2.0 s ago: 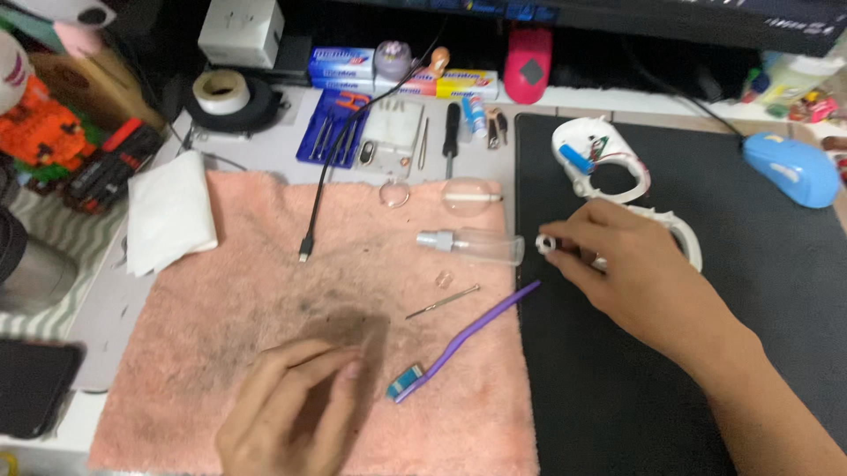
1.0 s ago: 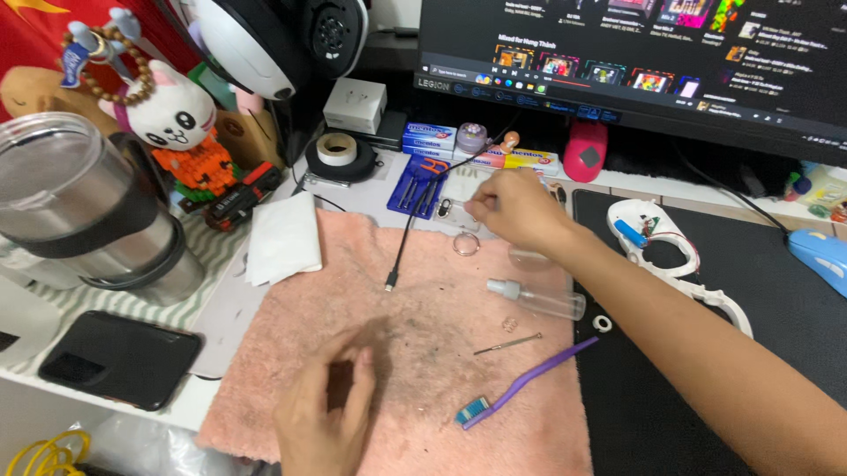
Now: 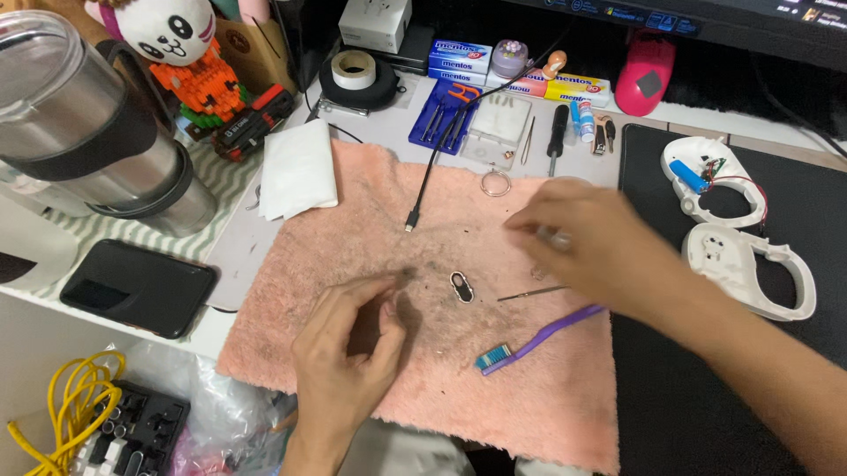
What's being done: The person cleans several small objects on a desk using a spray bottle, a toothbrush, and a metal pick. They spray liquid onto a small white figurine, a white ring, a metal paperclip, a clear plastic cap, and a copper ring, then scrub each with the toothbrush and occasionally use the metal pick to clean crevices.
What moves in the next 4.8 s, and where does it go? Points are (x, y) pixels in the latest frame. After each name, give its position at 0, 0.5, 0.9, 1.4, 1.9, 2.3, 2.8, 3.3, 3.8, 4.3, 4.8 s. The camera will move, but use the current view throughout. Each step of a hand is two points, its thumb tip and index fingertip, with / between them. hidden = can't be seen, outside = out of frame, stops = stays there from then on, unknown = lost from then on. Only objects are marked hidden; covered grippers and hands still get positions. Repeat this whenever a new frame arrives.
black oval plastic piece: (462, 287) (462, 287) (462, 287) (462, 287) (462, 287) (474, 284) (491, 298) (452, 306) (430, 297) (447, 312) (448, 333)
oval metal frame: (462, 287) (462, 287) (462, 287) (462, 287) (462, 287) (471, 285) (485, 301) (469, 294) (467, 277) stops
clear spray bottle: (556, 239) (569, 231) (572, 307) (534, 325) (534, 327) (560, 327) (563, 346) (594, 291) (616, 220) (581, 239) (581, 239)
purple toothbrush: (545, 333) (545, 333) (545, 333) (545, 333) (545, 333) (545, 333) (545, 333) (545, 333) (545, 333) (545, 333) (547, 312)
left hand: (391, 300)/(395, 287) (480, 328)/(443, 240) (493, 306)/(475, 222) (479, 328)/(457, 237) (480, 325)/(459, 232) (477, 315)/(456, 216) (488, 318)/(447, 231) (475, 309)/(454, 247) (438, 310)/(437, 247) (468, 340)/(457, 291) (465, 363)/(459, 299)
right hand: (512, 240)/(506, 231) (571, 249)/(538, 203) (551, 328)/(526, 258) (516, 339)/(491, 286) (509, 337)/(494, 292) (537, 336)/(524, 282) (543, 364)/(534, 303) (565, 308)/(568, 241) (601, 242)/(583, 194) (581, 293)/(560, 264) (585, 318)/(545, 300)

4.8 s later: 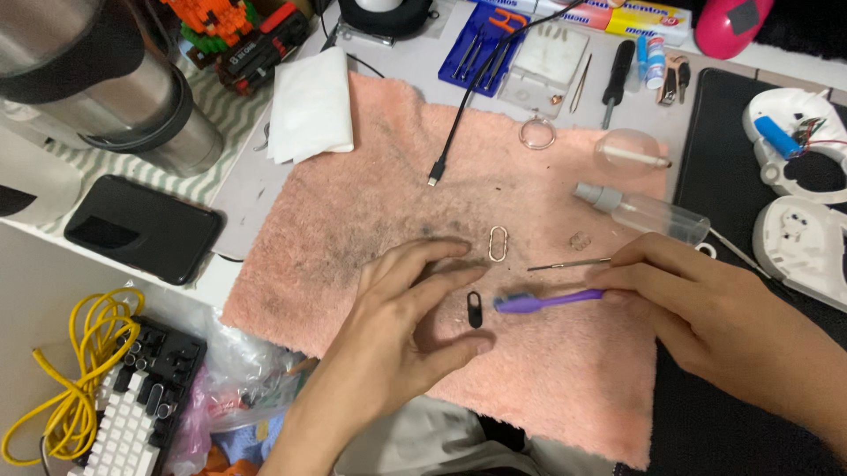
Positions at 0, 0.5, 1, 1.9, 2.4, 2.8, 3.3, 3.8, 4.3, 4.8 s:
black oval plastic piece: (474, 309) (472, 308) (474, 313) (480, 322) (499, 323) (514, 323) (535, 323) (642, 294) (746, 266) hidden
oval metal frame: (498, 243) (498, 243) (498, 243) (498, 243) (498, 243) (498, 243) (498, 243) (498, 243) (498, 243) (529, 301)
purple toothbrush: (593, 294) (548, 311) (548, 301) (575, 311) (544, 327) (556, 326) (800, 264) outside (793, 215) (617, 311)
left hand: (492, 345)/(489, 271) (473, 340)/(468, 299) (478, 344)/(475, 296) (500, 345)/(498, 319) (495, 340)/(492, 327) (493, 337)/(495, 317) (521, 333)/(524, 322) (723, 303)/(716, 266) (517, 282)/(523, 216) (550, 320)/(557, 280)
right hand: (635, 303)/(588, 278) (561, 315)/(549, 313) (554, 308)/(544, 301) (583, 319)/(569, 311) (550, 333)/(538, 327) (568, 332)/(550, 329) (791, 270)/(768, 258) outside (780, 206)/(769, 206) (621, 317)/(610, 304)

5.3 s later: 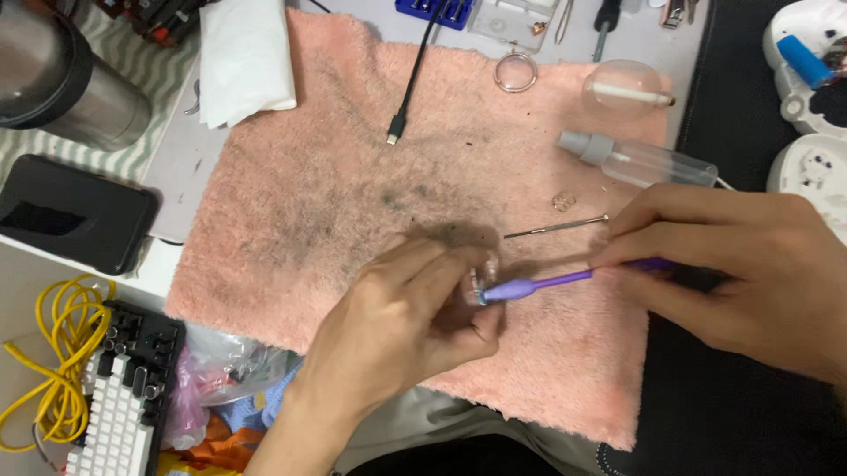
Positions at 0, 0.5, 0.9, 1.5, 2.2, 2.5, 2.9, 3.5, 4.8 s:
oval metal frame: (483, 276) (499, 290) (507, 291) (505, 278) (498, 272) (507, 279) (483, 233) (477, 240) (469, 265)
purple toothbrush: (586, 275) (585, 267) (588, 256) (587, 274) (595, 268) (591, 249) (632, 246) (608, 246) (582, 246)
left hand: (483, 298)/(489, 262) (504, 306)/(509, 261) (519, 301)/(519, 265) (517, 295)/(523, 254) (527, 298)/(511, 248) (530, 297)/(522, 243) (493, 269)/(494, 207) (493, 273)/(520, 212) (485, 293)/(499, 220)
right hand: (603, 276)/(595, 266) (608, 269)/(592, 259) (604, 262)/(592, 250) (608, 277)/(592, 262) (614, 268)/(600, 259) (614, 250)/(597, 241) (650, 244)/(647, 242) (624, 251)/(614, 242) (597, 252)/(588, 241)

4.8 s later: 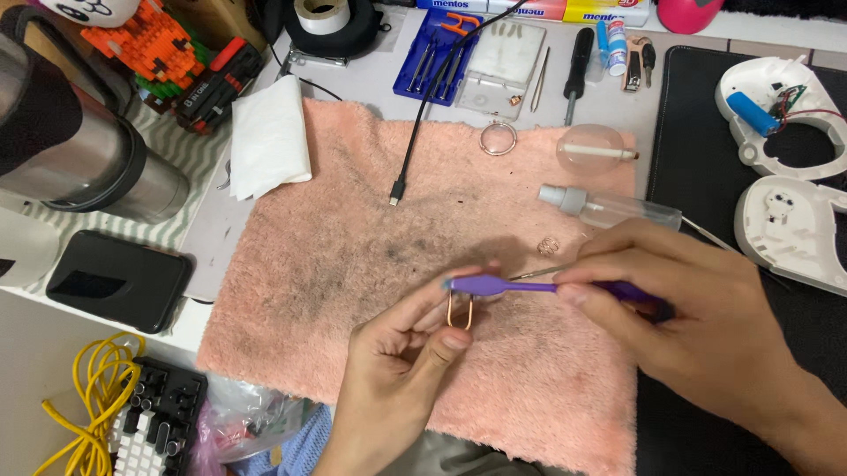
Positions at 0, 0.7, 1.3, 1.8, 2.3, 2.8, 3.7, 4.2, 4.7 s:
oval metal frame: (459, 308) (460, 310) (666, 306) (695, 300) stops
purple toothbrush: (556, 287) (549, 293) (782, 130) (803, 130) (775, 134) (689, 183) (634, 264) (563, 309) (567, 328)
round copper ring: (498, 139) (498, 139) (498, 139) (498, 139) (498, 135) (503, 308) (463, 286) (441, 273) (441, 273)
small clear plastic dome cap: (498, 139) (498, 139) (498, 139) (498, 139) (498, 135) (503, 308) (512, 298) (497, 330) (491, 332)
left hand: (469, 332)/(481, 268) (473, 337)/(481, 272) (689, 334)/(684, 267) (713, 329)/(666, 293) (513, 148)/(508, 102) (511, 342)/(516, 296) (517, 324)/(520, 214) (500, 359)/(489, 243) (496, 361)/(484, 249)
right hand: (569, 292)/(560, 282) (559, 296)/(545, 286) (799, 128)/(802, 122) (819, 121)/(822, 122) (797, 132)/(795, 131) (703, 168)/(704, 175) (636, 277)/(624, 248) (575, 315)/(561, 309) (584, 338)/(569, 331)

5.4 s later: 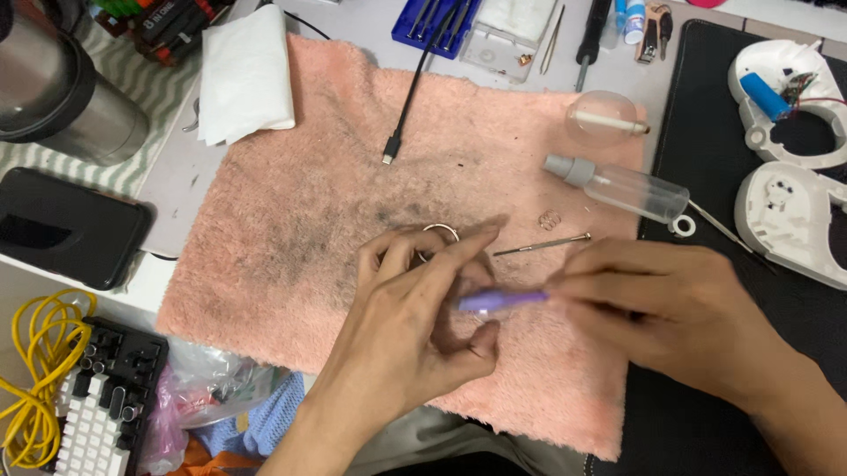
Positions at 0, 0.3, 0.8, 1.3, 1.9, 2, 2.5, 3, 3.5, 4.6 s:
purple toothbrush: (547, 295) (549, 295) (574, 286) (575, 303) (586, 292) (598, 275) (562, 262) (521, 278) (530, 286) (537, 275)
round copper ring: (439, 241) (439, 241) (439, 241) (439, 241) (439, 241) (439, 241) (455, 266) (460, 267) (464, 270) (468, 275)
left hand: (500, 337)/(502, 219) (495, 336)/(503, 223) (492, 338)/(503, 224) (492, 335)/(501, 226) (501, 350)/(479, 217) (475, 330)/(445, 208) (464, 305)/(441, 184) (465, 306)/(449, 173) (472, 309)/(486, 236) (475, 311)/(491, 253)
right hand: (559, 311)/(546, 297) (562, 306)/(550, 300) (589, 295)/(577, 285) (594, 314)/(575, 300) (600, 300)/(583, 286) (606, 283)/(604, 265) (571, 272)/(560, 255) (543, 289)/(524, 273) (540, 295)/(521, 282) (551, 279)/(539, 276)

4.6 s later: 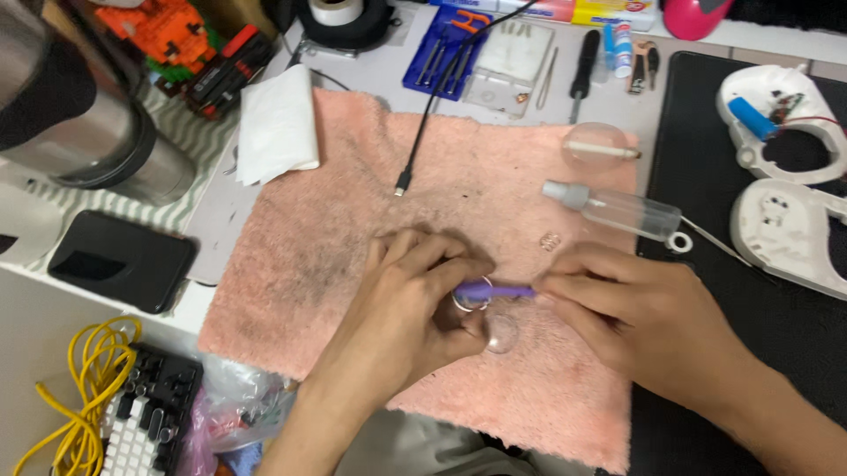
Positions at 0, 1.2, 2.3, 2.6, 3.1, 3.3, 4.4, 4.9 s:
clear spray bottle: (615, 209) (615, 209) (615, 209) (615, 209) (615, 209) (615, 209) (615, 209) (597, 208)
purple toothbrush: (536, 291) (560, 306) (594, 264) (613, 247) (623, 257) (587, 299) (601, 286) (613, 367)
round copper ring: (472, 292) (489, 284) (471, 253) (464, 257) stops
small clear plastic dome cap: (499, 335) (499, 335) (499, 335) (499, 335) (470, 305) (478, 287) (427, 258) (445, 309)
left hand: (481, 326)/(493, 272) (491, 335)/(482, 248) (481, 287)/(476, 208) (461, 305)/(477, 245) (492, 338)/(487, 258) (466, 322)/(474, 251) (406, 285)/(408, 225) (453, 341)/(438, 275)
right hand: (550, 295)/(538, 292) (569, 311)/(570, 301) (594, 269)/(593, 265) (619, 247)/(625, 247) (625, 256)/(628, 254) (589, 308)/(587, 299) (609, 297)/(605, 285) (605, 238)/(585, 186)

